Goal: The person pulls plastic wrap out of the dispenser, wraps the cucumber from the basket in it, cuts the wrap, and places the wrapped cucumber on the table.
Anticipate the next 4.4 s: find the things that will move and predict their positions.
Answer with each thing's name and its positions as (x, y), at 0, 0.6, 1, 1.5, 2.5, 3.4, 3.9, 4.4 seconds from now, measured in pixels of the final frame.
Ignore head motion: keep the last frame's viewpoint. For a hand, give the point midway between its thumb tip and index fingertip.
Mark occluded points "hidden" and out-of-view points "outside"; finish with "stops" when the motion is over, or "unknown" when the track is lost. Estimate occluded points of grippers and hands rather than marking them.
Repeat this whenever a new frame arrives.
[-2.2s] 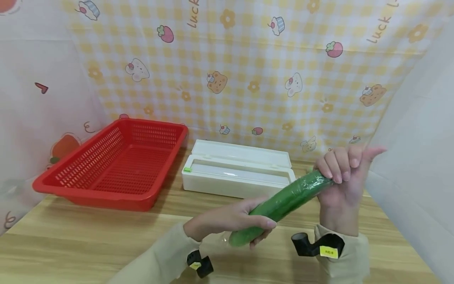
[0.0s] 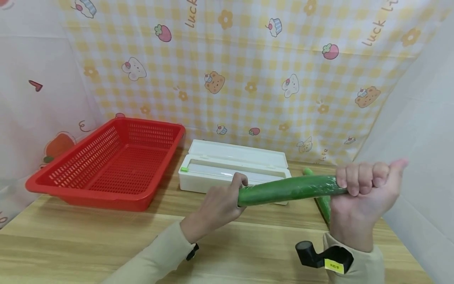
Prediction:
green cucumber in plastic wrap: (292, 189) (287, 176) (276, 180) (282, 190) (274, 174) (283, 174) (277, 174) (275, 178)
left hand: (242, 193) (234, 176) (236, 190) (247, 204) (226, 182) (239, 201) (238, 201) (244, 203)
right hand: (394, 175) (361, 164) (336, 159) (352, 160) (337, 146) (344, 145) (330, 146) (322, 146)

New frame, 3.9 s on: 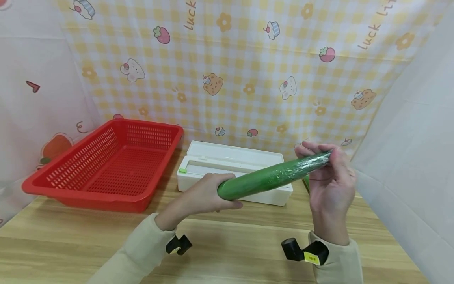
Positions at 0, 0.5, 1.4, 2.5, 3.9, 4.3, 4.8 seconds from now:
green cucumber in plastic wrap: (275, 175) (273, 178) (268, 187) (272, 187) (343, 187) (343, 196) (336, 200)
left hand: (237, 201) (242, 204) (244, 195) (226, 178) (225, 189) (225, 185) (225, 183)
right hand: (327, 147) (319, 147) (306, 150) (288, 197) (345, 190) (346, 199) (339, 204)

